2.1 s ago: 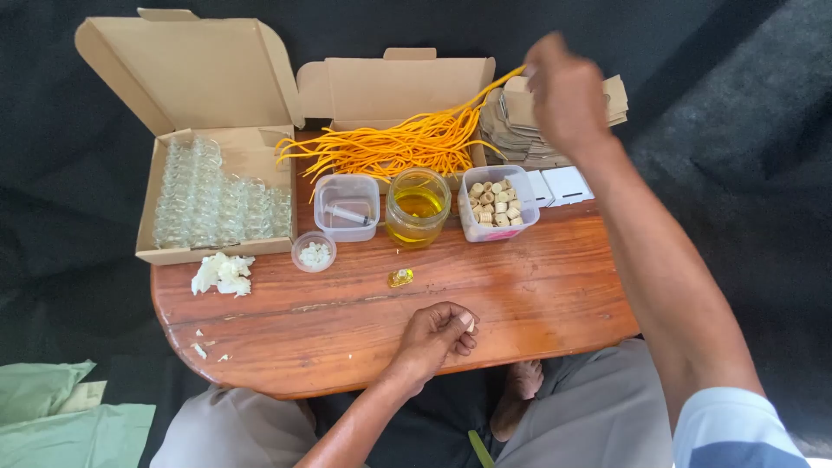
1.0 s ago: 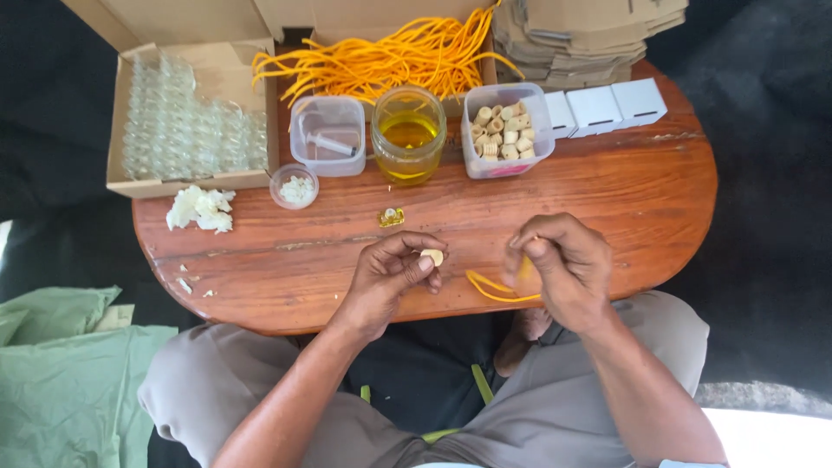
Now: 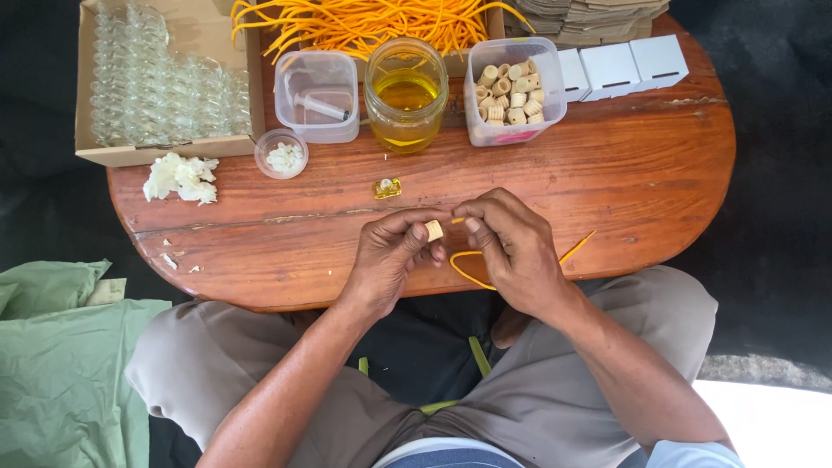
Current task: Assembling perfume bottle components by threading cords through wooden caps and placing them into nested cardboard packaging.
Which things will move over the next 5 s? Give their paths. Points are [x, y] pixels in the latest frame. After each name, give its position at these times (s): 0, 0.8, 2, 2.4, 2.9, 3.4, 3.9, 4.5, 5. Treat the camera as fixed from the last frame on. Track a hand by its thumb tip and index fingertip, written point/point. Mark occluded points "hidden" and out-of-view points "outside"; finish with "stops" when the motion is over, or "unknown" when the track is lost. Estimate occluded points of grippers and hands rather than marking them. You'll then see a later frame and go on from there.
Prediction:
orange cord: [468, 277] [475, 290] [472, 294] [473, 297] [472, 299] [462, 295] [453, 286] [466, 279] [457, 281]
left hand: [428, 223]/[444, 214] [437, 231]/[443, 216] [437, 240]/[434, 211] [437, 239]/[434, 212] [441, 236]/[421, 194] [446, 239]/[397, 172] [442, 239]/[416, 185] [440, 231]/[438, 207] [430, 225]/[433, 213]
right hand: [470, 214]/[455, 214] [459, 230]/[448, 229] [459, 231]/[456, 236] [459, 232]/[459, 239] [457, 227]/[449, 227] [453, 226]/[450, 221] [449, 229]/[451, 229] [455, 222]/[454, 224] [453, 221]/[446, 217]

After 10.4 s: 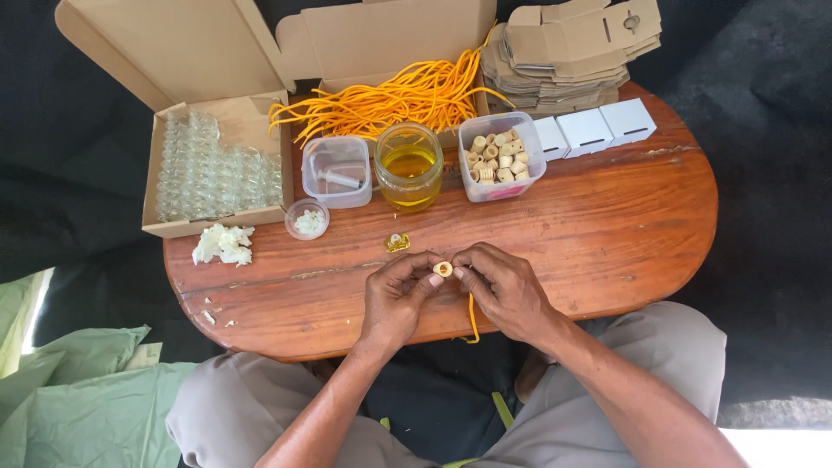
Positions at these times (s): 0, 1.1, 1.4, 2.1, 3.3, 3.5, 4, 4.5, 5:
orange cord: [474, 324] [475, 325] [475, 327] [471, 323] [463, 301] [460, 300] [459, 299] [466, 297] [471, 302]
left hand: [442, 276]/[442, 261] [446, 276]/[448, 259] [446, 278]/[447, 258] [442, 276]/[446, 257] [440, 264]/[439, 245] [440, 264]/[439, 244] [437, 265]/[439, 248] stops
right hand: [461, 267]/[453, 270] [462, 269]/[455, 271] [461, 271]/[453, 270] [461, 275]/[455, 270] [453, 254]/[452, 256] [449, 253]/[448, 255] [451, 255]/[449, 256] [453, 254]/[451, 257] [459, 257]/[457, 259]

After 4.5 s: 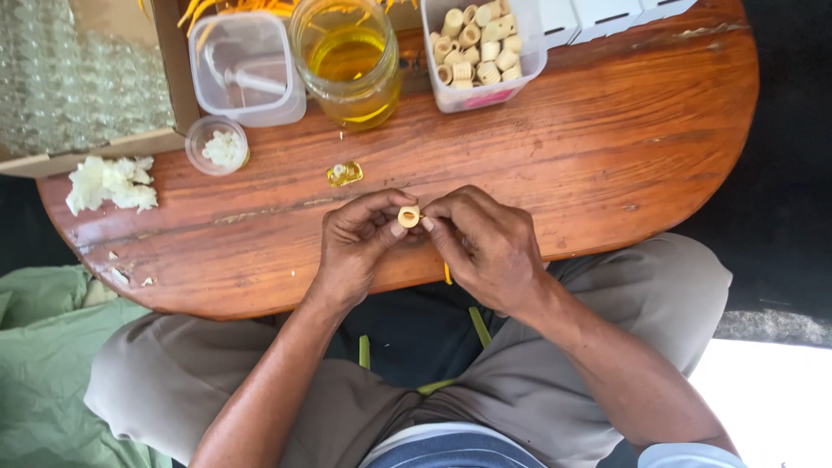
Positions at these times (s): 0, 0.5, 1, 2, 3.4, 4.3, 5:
orange cord: [447, 273] [453, 281] [450, 287] [439, 289] [437, 276] [438, 286] [440, 278]
left hand: [406, 221]/[410, 199] [406, 224]/[416, 203] [409, 225]/[416, 201] [413, 225]/[421, 202] [428, 230]/[424, 206] [412, 229]/[416, 208] [414, 230]/[415, 211]
right hand: [431, 216]/[427, 220] [438, 220]/[435, 224] [441, 214]/[442, 232] [433, 227]/[435, 231] [435, 214]/[428, 224] [427, 230]/[422, 232] [432, 230]/[433, 240]

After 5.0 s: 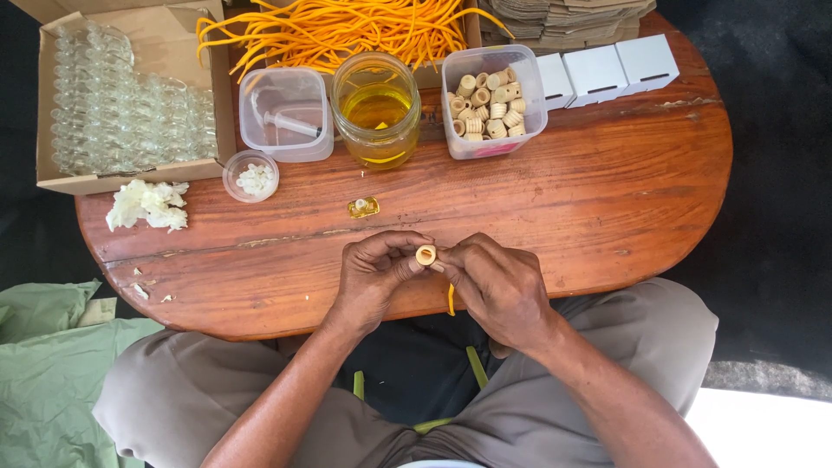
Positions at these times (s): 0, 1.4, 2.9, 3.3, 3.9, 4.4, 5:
orange cord: [451, 300] [437, 299] [439, 218] [439, 209] [442, 215] [443, 208] [438, 209]
wooden bottle cap: [425, 255] [430, 263] [469, 230] [467, 217] [446, 235] stops
left hand: [424, 259]/[426, 241] [418, 250]/[425, 246] [271, 231]/[269, 228] [317, 244]/[318, 239] [376, 244]/[378, 243] [370, 230]/[371, 229] [396, 245]/[399, 242]
right hand: [445, 257]/[446, 266] [441, 260]/[434, 246] [482, 220]/[481, 208] [478, 210]/[479, 195] [520, 294]/[500, 271] [468, 267]/[479, 261] [438, 266]/[437, 262]

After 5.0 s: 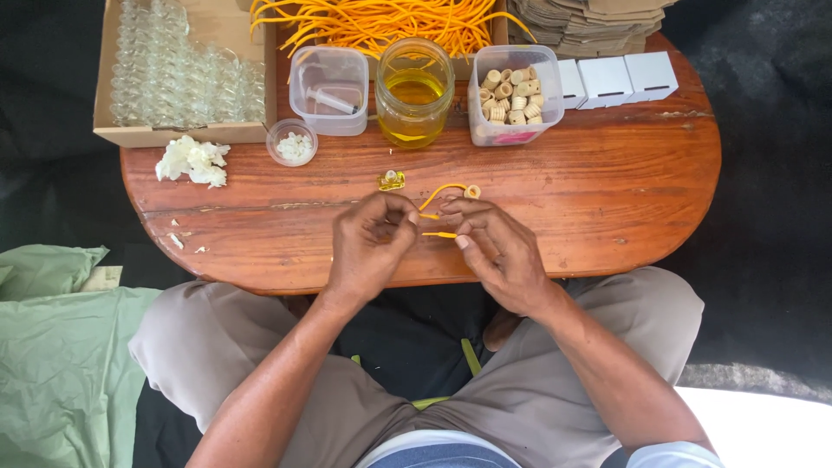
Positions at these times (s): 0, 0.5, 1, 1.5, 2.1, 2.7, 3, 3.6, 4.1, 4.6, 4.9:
orange cord: [455, 186] [456, 198] [455, 199] [455, 200] [407, 206] [414, 204] [398, 224] [424, 214] [432, 215] stops
left hand: [413, 220]/[416, 217] [415, 220]/[419, 219] [407, 213]/[421, 212] [431, 228]/[434, 218] [302, 166]/[302, 170] [323, 172]/[325, 174] [337, 185]/[343, 188] [423, 222]/[424, 218] [427, 223]/[430, 220] [432, 227]/[435, 225] [432, 226]/[436, 224]
right hand: [455, 235]/[453, 231] [451, 233]/[446, 224] [457, 230]/[448, 225] [455, 232]/[444, 226] [471, 228]/[475, 248] [481, 227]/[474, 220] [452, 237]/[445, 232] [522, 80]/[507, 72] [499, 81]/[492, 68] [505, 104]/[495, 97] [496, 106]/[499, 102]

